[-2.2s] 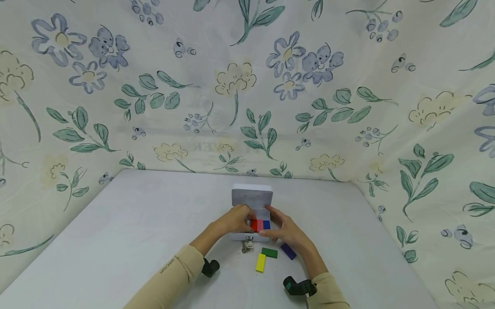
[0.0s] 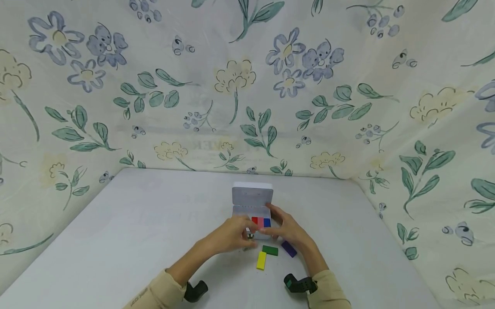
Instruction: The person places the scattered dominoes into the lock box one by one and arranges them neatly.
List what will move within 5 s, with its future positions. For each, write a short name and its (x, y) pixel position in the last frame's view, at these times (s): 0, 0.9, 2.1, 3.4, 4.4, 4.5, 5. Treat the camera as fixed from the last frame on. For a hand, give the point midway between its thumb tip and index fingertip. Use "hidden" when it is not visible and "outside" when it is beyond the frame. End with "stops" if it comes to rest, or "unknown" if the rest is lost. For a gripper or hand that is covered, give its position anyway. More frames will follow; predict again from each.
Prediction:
yellow domino: (261, 260) (261, 260) (260, 261) (251, 224) stops
left hand: (254, 240) (259, 263) (256, 263) (246, 226) stops

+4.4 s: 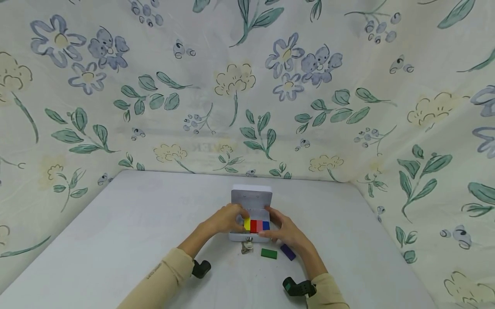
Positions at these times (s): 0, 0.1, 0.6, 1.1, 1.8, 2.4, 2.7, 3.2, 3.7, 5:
left hand: (242, 226) (243, 226) (243, 227) (243, 227) (244, 225) (246, 234) (250, 242) (259, 256) (261, 262) (264, 262)

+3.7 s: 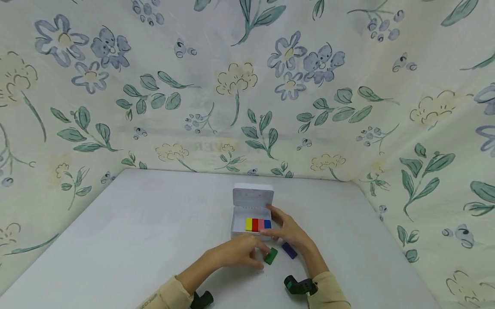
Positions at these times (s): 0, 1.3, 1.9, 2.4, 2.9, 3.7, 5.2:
green domino: (271, 256) (271, 259) (268, 259) (265, 257) (262, 255) (248, 225) (243, 224)
left hand: (263, 261) (266, 261) (263, 260) (259, 258) (256, 255) (242, 227) (238, 224)

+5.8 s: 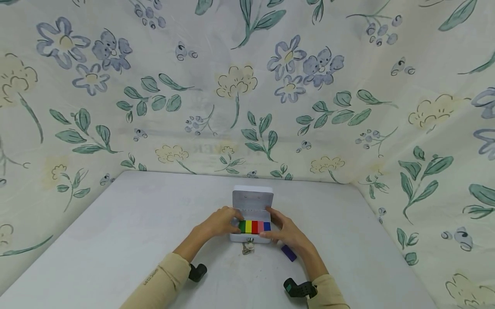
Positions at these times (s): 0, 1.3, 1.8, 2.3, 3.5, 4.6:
left hand: (237, 227) (250, 231) (264, 248) (275, 256) (283, 263) (286, 262)

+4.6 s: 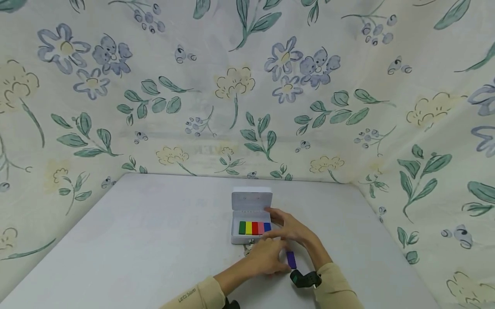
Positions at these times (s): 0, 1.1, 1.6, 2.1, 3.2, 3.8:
purple domino: (291, 259) (284, 257) (269, 244) (239, 218) (236, 225) (235, 226)
left hand: (286, 262) (279, 259) (263, 244) (233, 220) (231, 227) (232, 229)

